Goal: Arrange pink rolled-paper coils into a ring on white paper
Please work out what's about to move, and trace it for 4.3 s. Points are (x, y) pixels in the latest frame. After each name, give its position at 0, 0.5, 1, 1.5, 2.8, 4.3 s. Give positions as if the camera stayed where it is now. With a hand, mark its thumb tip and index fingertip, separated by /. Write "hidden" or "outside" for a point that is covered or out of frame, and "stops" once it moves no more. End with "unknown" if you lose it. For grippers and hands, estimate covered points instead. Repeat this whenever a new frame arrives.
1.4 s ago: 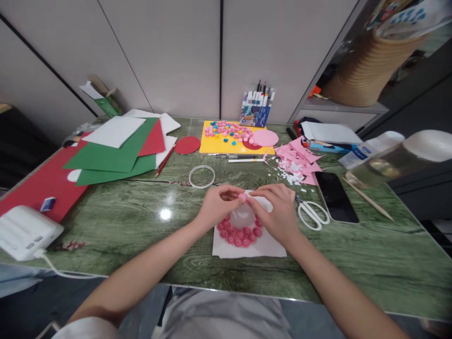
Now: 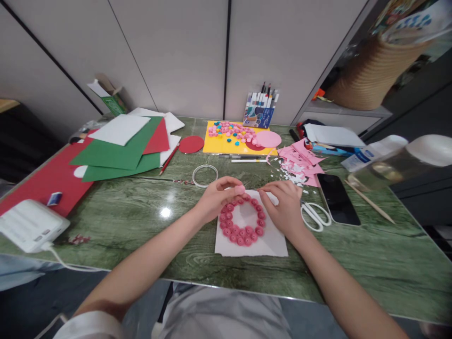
pink rolled-paper coil: (240, 190) (227, 179) (248, 200) (250, 199) (245, 206) (245, 196)
left hand: (243, 190)/(241, 185) (229, 178)/(225, 171) (251, 202)/(249, 197) (251, 203)/(252, 194) (249, 208)/(252, 200) (247, 195)/(245, 183)
right hand: (262, 193)/(260, 193) (261, 193)/(259, 194) (257, 197)/(254, 198) (254, 199)/(254, 197) (253, 207)/(248, 206) (260, 198)/(257, 197)

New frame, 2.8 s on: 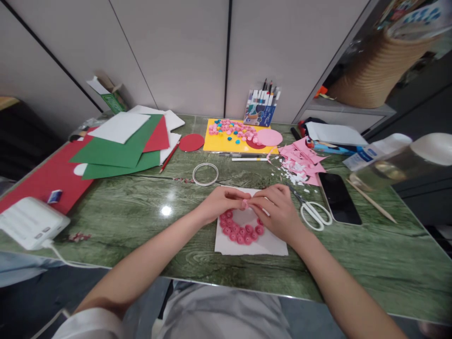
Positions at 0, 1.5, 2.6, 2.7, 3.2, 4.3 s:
pink rolled-paper coil: (245, 204) (246, 195) (248, 195) (249, 195) (249, 197) (251, 199)
left hand: (249, 207)/(253, 199) (248, 194)/(246, 181) (248, 195)/(247, 189) (249, 196)/(247, 192) (251, 199)/(247, 194) (254, 201)/(251, 196)
right hand: (253, 205)/(249, 205) (260, 197)/(257, 196) (253, 203)/(250, 193) (253, 201)/(250, 191) (256, 199)/(255, 200) (259, 201)/(258, 202)

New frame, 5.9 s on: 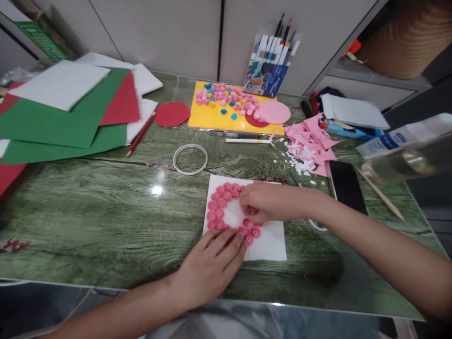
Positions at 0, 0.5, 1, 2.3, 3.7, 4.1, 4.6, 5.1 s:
thin white tape roll: (190, 159) (190, 159) (190, 159) (190, 159) (228, 184) (228, 190) (228, 193) (226, 196)
left hand: (235, 261)/(248, 245) (242, 261)/(250, 242) (249, 263)/(252, 240) (253, 278)/(254, 242) (236, 203)/(233, 203) (241, 214)/(240, 211) (242, 218)/(242, 215) (242, 218)/(233, 227)
right hand: (252, 216)/(257, 220) (251, 219)/(257, 221) (253, 220)/(259, 222) (288, 201)/(283, 204) (269, 208)/(258, 183) (265, 211)/(255, 200) (261, 209)/(258, 196) (259, 208)/(258, 209)

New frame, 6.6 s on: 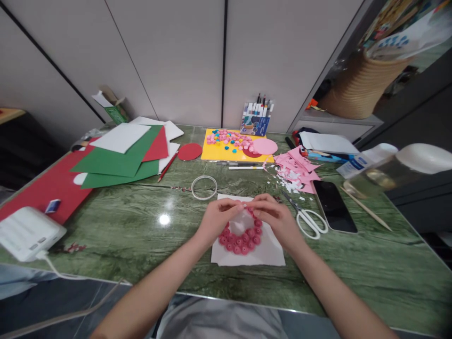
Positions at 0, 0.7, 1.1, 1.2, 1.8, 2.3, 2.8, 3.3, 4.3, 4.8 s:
pink rolled-paper coil: hidden hidden hidden hidden hidden hidden hidden (216, 141) (246, 209) (247, 211)
left hand: (244, 207)/(244, 208) (241, 212)/(239, 215) (245, 214)/(245, 215) (245, 214)/(246, 215) (243, 212)/(247, 216) (229, 158)/(233, 155) (208, 143)/(212, 142) (217, 143)/(218, 141) (247, 209)/(247, 206) (247, 211)/(248, 207)
right hand: (254, 211)/(246, 204) (258, 209)/(253, 206) (252, 213)/(250, 212) (253, 213)/(251, 213) (253, 215)/(252, 215) (269, 204)/(271, 205) (277, 197)/(279, 196) (279, 196)/(279, 196) (252, 211)/(251, 212) (253, 212)/(252, 212)

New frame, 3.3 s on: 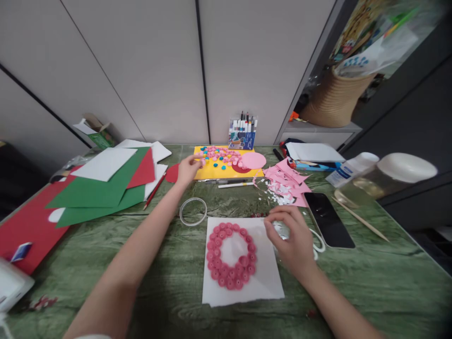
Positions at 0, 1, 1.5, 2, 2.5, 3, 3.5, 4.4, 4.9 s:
pink rolled-paper coil: (203, 162) (234, 239) (235, 241) (236, 241) (236, 239) (234, 240) (233, 241) (228, 240) (227, 232)
left hand: (204, 164)/(204, 161) (235, 240)/(236, 235) (235, 241)/(237, 236) (236, 241)/(236, 237) (237, 243)/(235, 239) (238, 241)/(233, 239) (236, 242)/(234, 236) (233, 241)/(230, 232) (228, 232)/(229, 226)
right hand: (267, 222)/(266, 223) (241, 241)/(240, 242) (242, 241)/(241, 242) (242, 240)/(241, 241) (241, 242)/(241, 243) (243, 245)/(240, 241) (247, 235)/(246, 229) stops

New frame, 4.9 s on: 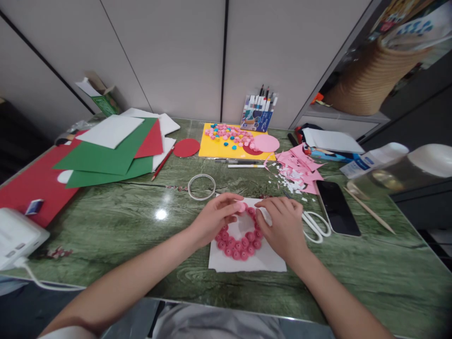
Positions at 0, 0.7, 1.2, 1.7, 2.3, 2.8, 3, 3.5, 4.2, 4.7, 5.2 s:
pink rolled-paper coil: (241, 206) (239, 224) (237, 206) (240, 230) (234, 209) (242, 220) (242, 214) stops
left hand: (243, 206)/(243, 201) (246, 225)/(240, 216) (241, 206)/(240, 197) (248, 232)/(245, 221) (241, 211)/(240, 201) (248, 223)/(247, 217) (247, 218)/(248, 209) stops
right hand: (259, 210)/(258, 209) (259, 210)/(257, 210) (258, 211)/(257, 212) (257, 211)/(256, 211) (257, 212)/(255, 213) (258, 212)/(255, 212) (258, 212)/(256, 212) (252, 220)/(249, 217) stops

